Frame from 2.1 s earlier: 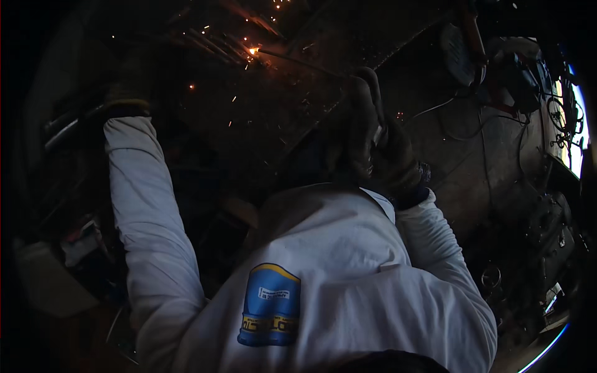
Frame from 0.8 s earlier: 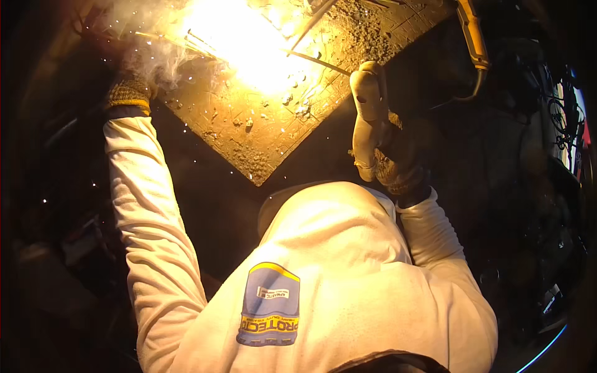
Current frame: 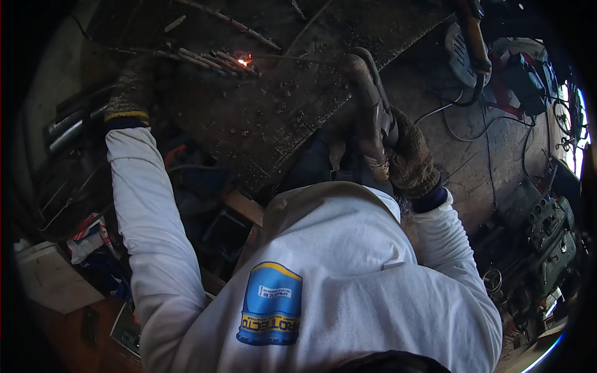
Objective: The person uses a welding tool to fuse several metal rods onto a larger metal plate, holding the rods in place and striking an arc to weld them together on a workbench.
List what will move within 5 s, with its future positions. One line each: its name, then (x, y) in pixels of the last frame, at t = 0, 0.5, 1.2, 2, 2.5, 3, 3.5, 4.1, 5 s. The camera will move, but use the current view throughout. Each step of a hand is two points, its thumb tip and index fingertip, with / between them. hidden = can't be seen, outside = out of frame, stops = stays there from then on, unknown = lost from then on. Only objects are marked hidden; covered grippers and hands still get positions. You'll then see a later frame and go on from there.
welding electrode holder with electrode: (372, 104) (370, 107) (383, 109) (394, 120) (396, 128) (396, 133) (391, 130) (386, 129) (400, 128)
left hand: (160, 59)/(161, 52) (163, 45)/(170, 46) (165, 49)/(171, 41) (178, 54)/(185, 40) (177, 54)/(188, 37) (176, 57)/(186, 41) (176, 60)/(192, 45) (166, 62)/(182, 44) (171, 55)/(190, 42)
right hand: (366, 149)/(374, 108) (365, 154)/(375, 107) (375, 156)/(384, 108) (378, 158)/(398, 115) (380, 161)/(401, 123) (382, 163)/(398, 126) (379, 164)/(394, 122) (373, 167)/(392, 122) (387, 161)/(409, 124)

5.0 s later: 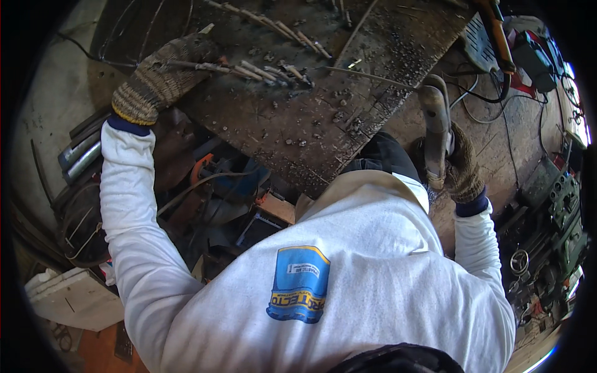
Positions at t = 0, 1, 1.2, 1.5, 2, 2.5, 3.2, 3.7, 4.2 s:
welding electrode holder with electrode: (437, 126) (424, 119) (422, 118) (418, 115) (414, 113) (419, 107) (424, 104) (420, 98) (422, 97)
left hand: (198, 67)/(217, 51) (207, 68)/(223, 54) (204, 69)/(221, 54) (203, 69)/(221, 53) (201, 69)/(218, 52) (202, 69)/(219, 53) (201, 69)/(220, 54) (193, 69)/(211, 50) (189, 72)/(204, 50)
right hand: (428, 157)/(444, 121) (415, 156)/(426, 110) (416, 162)/(424, 109) (415, 158)/(421, 108) (415, 159)/(420, 106) (425, 152)/(431, 100) (432, 148)/(436, 97) (442, 142)/(447, 98) (450, 134)/(443, 102)

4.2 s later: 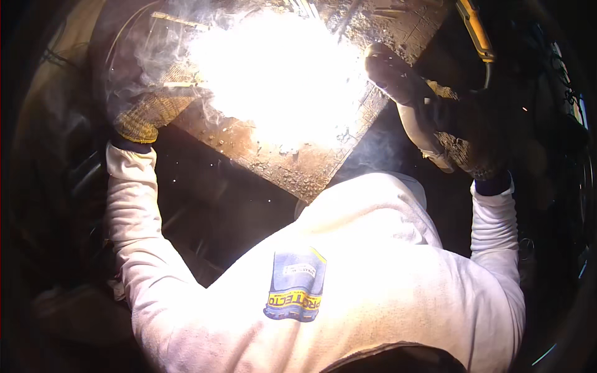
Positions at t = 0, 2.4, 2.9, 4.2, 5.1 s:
welding electrode holder with electrode: (410, 96) (392, 97) (414, 87) (401, 97) (436, 122)
left hand: (183, 89)/(196, 68) (192, 83)/(204, 62) (179, 86)/(187, 65) (196, 84)/(209, 62) (202, 77)/(211, 58)
right hand: (441, 130)/(431, 99) (419, 140)/(422, 93) (427, 124)/(424, 92) (419, 141)/(416, 95) (430, 160)/(437, 117)

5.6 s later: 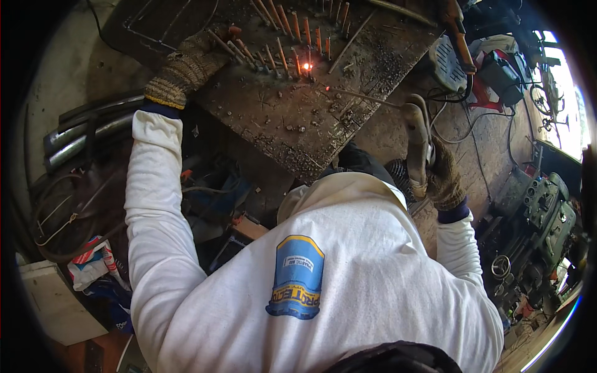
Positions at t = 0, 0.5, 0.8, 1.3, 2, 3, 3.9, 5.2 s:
welding electrode holder with electrode: (418, 140) (463, 122) (483, 86) (519, 95) (491, 23) (350, 110) (311, 130) (295, 132)
left hand: (225, 53)/(232, 40) (221, 45)/(227, 30) (215, 44)/(221, 27) (192, 48)/(194, 36) (212, 45)/(212, 34) (216, 40)/(220, 29) (239, 47)/(243, 36) (217, 44)/(233, 26)
right hand: (411, 169)/(419, 134) (449, 157)/(451, 120) (473, 111)/(475, 81) (520, 94)/(509, 71) (493, 84)/(454, 46) (375, 162)/(371, 97) (329, 165)/(340, 112) (323, 164)/(332, 113)

